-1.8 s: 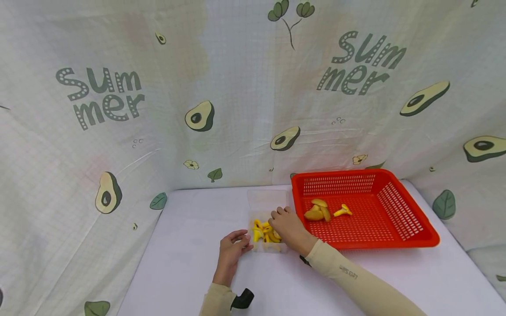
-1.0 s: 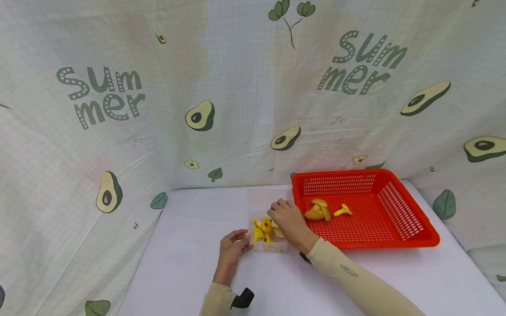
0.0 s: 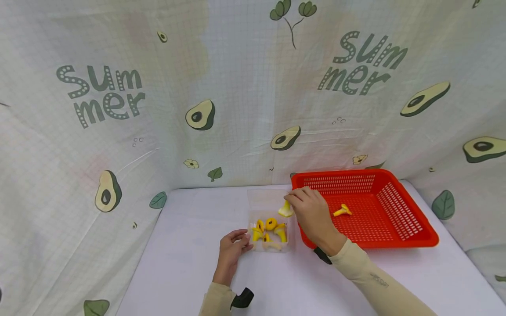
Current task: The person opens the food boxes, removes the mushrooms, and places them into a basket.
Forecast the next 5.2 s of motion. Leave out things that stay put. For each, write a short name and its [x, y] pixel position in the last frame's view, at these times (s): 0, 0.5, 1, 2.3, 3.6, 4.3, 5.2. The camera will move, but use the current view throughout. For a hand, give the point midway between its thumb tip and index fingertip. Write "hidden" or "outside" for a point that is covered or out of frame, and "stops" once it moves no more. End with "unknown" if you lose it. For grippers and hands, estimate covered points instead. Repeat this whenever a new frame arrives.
pale yellow chanterelle mushroom: [285, 209] [320, 201] [341, 201] [344, 217] [336, 215] stops
right hand: [290, 203] [327, 194] [345, 193] [342, 214] [337, 211] [307, 216] [272, 235]

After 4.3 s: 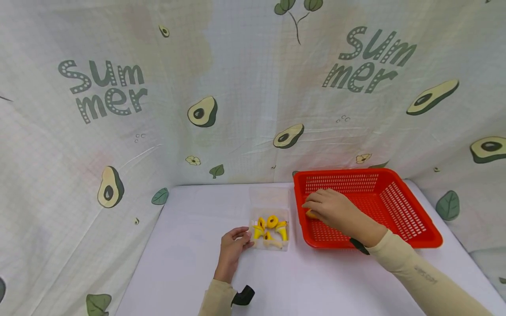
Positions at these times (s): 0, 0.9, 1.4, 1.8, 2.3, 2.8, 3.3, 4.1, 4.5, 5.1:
bright yellow trumpet mushroom: [259, 233] [259, 233] [259, 233] [259, 233] [259, 233] [259, 233] [259, 233] [258, 231] [257, 230] [264, 219]
right hand: [309, 215] [273, 234] [267, 232] [263, 233] [261, 234] [259, 234] [258, 234] [258, 230] [257, 227] [269, 221]

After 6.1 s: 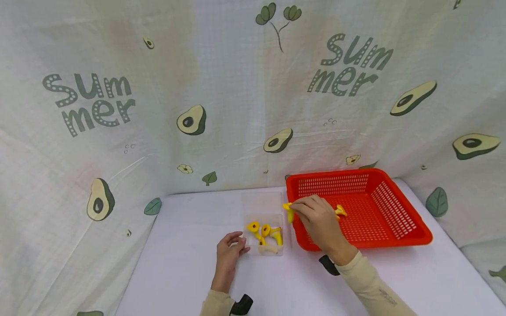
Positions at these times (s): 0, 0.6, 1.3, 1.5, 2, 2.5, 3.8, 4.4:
bright yellow trumpet mushroom: [289, 212] [310, 200] [322, 200] [323, 200] [325, 202] [334, 201] stops
right hand: [295, 213] [320, 199] [330, 196] [330, 197] [331, 199] [329, 203] [305, 209] [271, 227]

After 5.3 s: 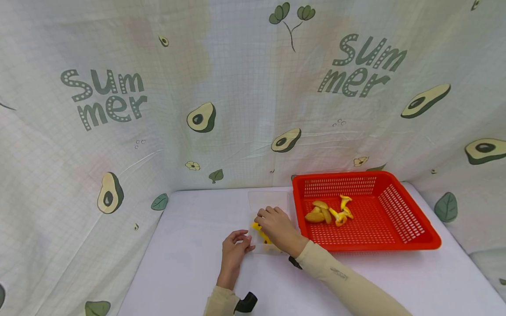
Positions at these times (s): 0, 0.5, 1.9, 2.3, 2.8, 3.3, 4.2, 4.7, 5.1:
yellow mushroom with hollow cap: [257, 226] [257, 226] [256, 224] [256, 218] [279, 210] [310, 212] [322, 221] [326, 228] [325, 232]
right hand: [260, 230] [258, 230] [260, 228] [258, 220] [282, 216] [314, 218] [327, 226] stops

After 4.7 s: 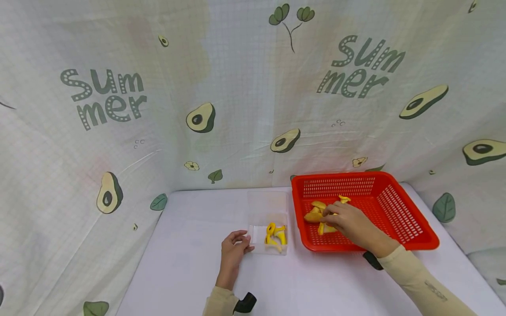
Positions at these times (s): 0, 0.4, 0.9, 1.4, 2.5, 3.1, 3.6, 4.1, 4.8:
yellow mushroom with pale curved stem: [273, 243] [273, 243] [273, 243] [273, 243] [273, 243] [273, 243] [268, 241] [269, 231] [314, 213]
right hand: [328, 229] [325, 229] [306, 231] [280, 239] [266, 244] [266, 243] [267, 243] [272, 232] [321, 216]

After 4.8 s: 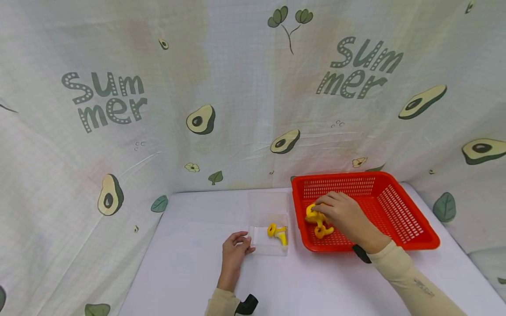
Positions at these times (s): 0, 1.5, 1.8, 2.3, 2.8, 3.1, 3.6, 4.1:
yellow mushroom with pale curved stem: [314, 213] [339, 239] stops
right hand: [321, 216] [353, 217] [342, 217] [307, 221] [280, 230] [273, 234] stops

